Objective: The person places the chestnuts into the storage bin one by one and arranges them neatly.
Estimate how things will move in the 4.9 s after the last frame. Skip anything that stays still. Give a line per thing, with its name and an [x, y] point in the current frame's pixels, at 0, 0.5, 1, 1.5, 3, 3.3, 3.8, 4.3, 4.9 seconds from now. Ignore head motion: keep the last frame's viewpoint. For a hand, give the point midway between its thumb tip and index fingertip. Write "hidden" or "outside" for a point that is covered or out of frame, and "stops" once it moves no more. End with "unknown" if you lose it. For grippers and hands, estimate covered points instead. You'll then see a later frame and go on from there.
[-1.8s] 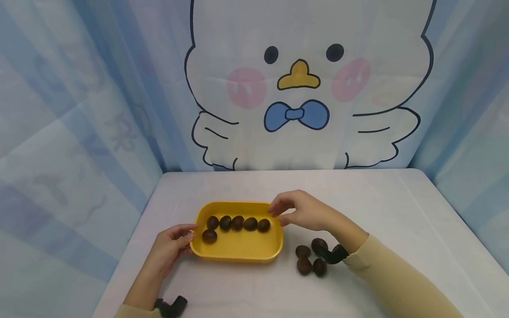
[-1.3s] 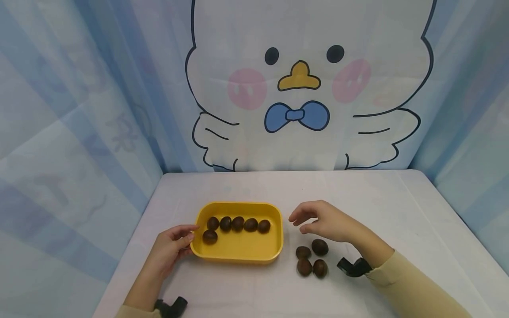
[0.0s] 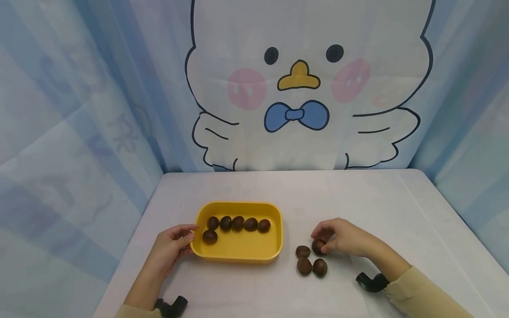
brown chestnut: [319, 247] [317, 246] [308, 233] [296, 222] [238, 218] [229, 221] [224, 230] [222, 234] [223, 236]
right hand: [317, 245] [315, 244] [308, 230] [295, 220] [239, 217] [231, 219] [224, 228] [222, 231] [223, 235]

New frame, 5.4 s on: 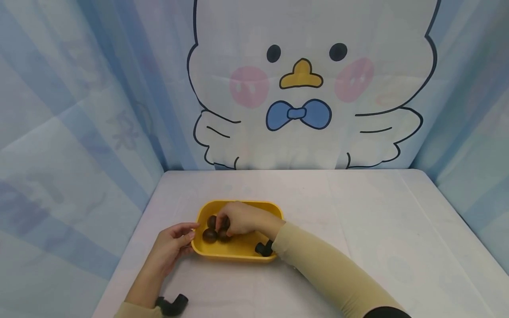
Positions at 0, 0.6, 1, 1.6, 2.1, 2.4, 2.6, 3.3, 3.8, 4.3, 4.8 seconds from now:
brown chestnut: [303, 252] [303, 252] [303, 252] [303, 252] [303, 252] [303, 252] [303, 252] [303, 252] [303, 251] [302, 248] [301, 236]
right hand: [224, 232] [229, 219] [241, 213] [261, 217] [281, 222] [293, 226] [299, 229] [303, 246] [302, 249] [302, 245] [301, 234]

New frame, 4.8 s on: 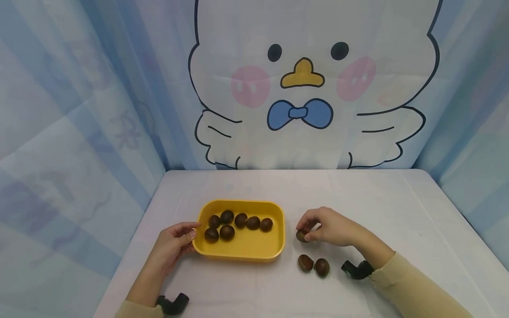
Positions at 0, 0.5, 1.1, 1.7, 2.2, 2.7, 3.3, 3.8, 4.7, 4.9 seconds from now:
brown chestnut: [302, 236] [292, 225] [270, 217] [252, 220] [238, 222] [235, 226] [238, 228] [239, 231] stops
right hand: [302, 234] [292, 223] [271, 216] [253, 216] [238, 219] [236, 223] [239, 227] [238, 229] [241, 227] [241, 226]

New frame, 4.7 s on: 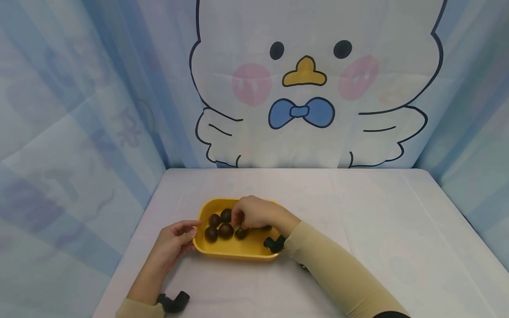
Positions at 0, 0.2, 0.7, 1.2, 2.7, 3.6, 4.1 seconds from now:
right hand: [241, 226] [242, 225] [242, 226] [244, 224] [293, 232] [299, 255] [300, 264]

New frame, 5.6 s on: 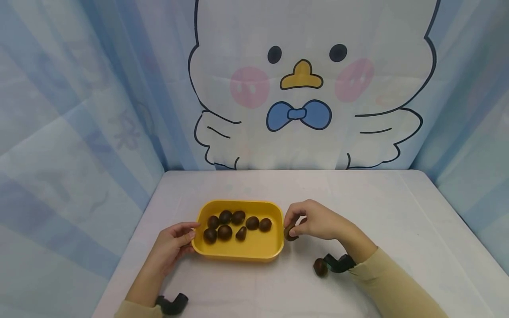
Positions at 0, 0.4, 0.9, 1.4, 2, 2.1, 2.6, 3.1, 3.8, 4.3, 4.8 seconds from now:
brown chestnut: [291, 233] [278, 226] [263, 226] [258, 232] [255, 233] stops
right hand: [289, 230] [275, 224] [262, 224] [255, 228] [252, 230] [252, 231] [250, 230] [252, 225] [259, 221] [271, 221] [289, 225]

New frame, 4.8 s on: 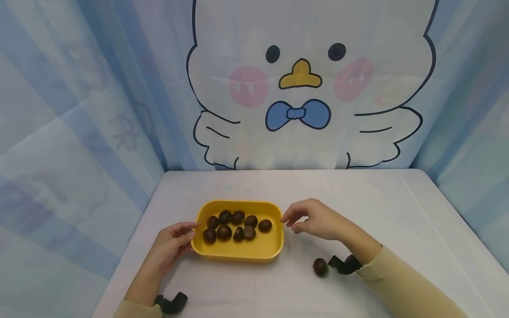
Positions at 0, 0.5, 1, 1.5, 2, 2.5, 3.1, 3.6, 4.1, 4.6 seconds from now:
brown chestnut: [321, 267] [321, 267] [321, 267] [320, 267] [316, 262] [307, 245] [288, 229] [274, 225] [263, 228] [262, 235]
right hand: [288, 225] [304, 238] [314, 257] [317, 266] [315, 260] [307, 244] [286, 228] [273, 223] [262, 227] [260, 234]

